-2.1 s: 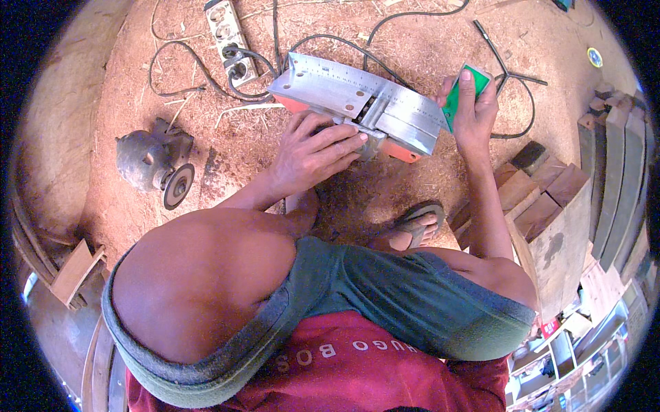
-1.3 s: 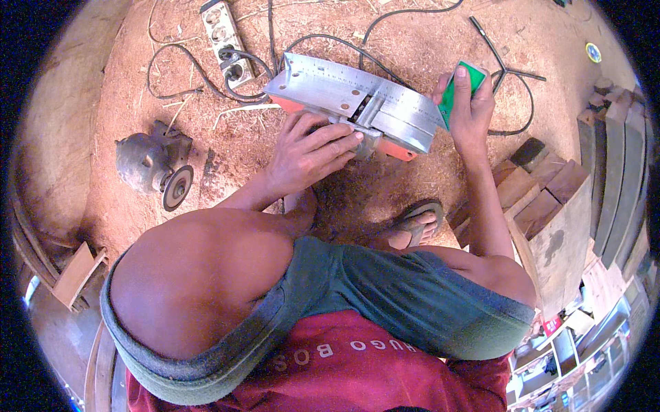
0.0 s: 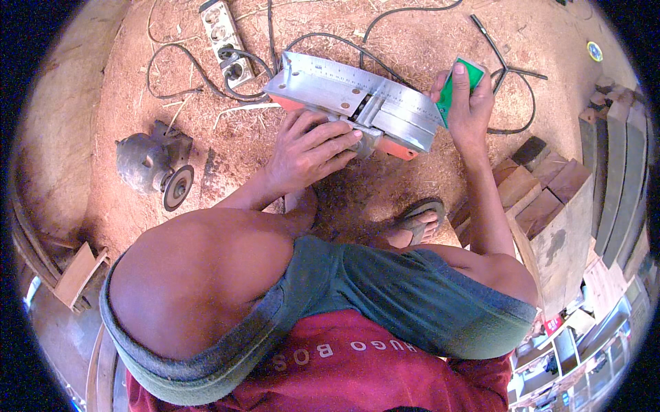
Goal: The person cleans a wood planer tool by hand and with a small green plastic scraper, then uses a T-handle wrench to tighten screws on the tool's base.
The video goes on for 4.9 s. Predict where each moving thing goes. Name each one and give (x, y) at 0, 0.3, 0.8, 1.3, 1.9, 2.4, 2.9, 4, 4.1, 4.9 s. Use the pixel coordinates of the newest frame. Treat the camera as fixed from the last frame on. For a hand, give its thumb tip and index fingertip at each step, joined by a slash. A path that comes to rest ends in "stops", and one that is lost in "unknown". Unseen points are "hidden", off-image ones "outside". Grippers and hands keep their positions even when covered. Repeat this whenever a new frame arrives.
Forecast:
steel try square with green handle: (386, 85) (385, 86) (386, 86) (385, 85) (386, 86) (385, 86) (385, 86) (382, 107) stops
right hand: (455, 65)/(452, 68) (455, 65)/(451, 67) (457, 65)/(451, 68) (455, 64)/(451, 69) (456, 65)/(452, 68) (458, 65)/(452, 68) (457, 65)/(452, 68) (457, 78)/(452, 81) (457, 77)/(451, 80) (457, 82)/(450, 87)

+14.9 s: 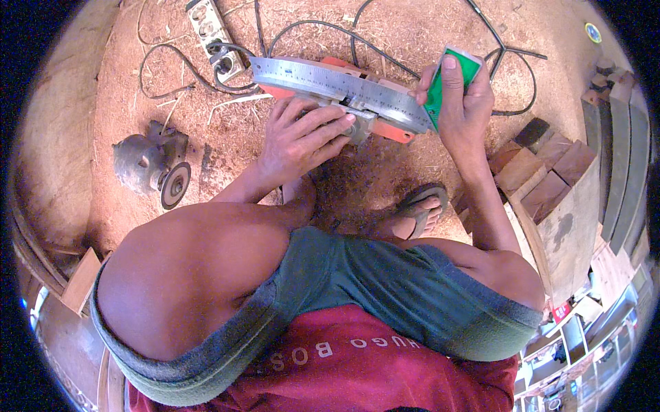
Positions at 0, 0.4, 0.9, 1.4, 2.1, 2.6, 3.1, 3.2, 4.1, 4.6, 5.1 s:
steel try square with green handle: (371, 92) (373, 92) (373, 93) (374, 92) (375, 91) (374, 92) (374, 91) (375, 91) (376, 92) (376, 93) (382, 70)
right hand: (445, 57)/(441, 63) (448, 59)/(444, 64) (454, 60)/(446, 67) (455, 59)/(448, 65) (454, 59)/(447, 66) (452, 59)/(447, 66) (451, 58)/(446, 65) (451, 58)/(447, 65) (454, 59)/(448, 67) (456, 59)/(449, 65) (460, 36)/(453, 45)

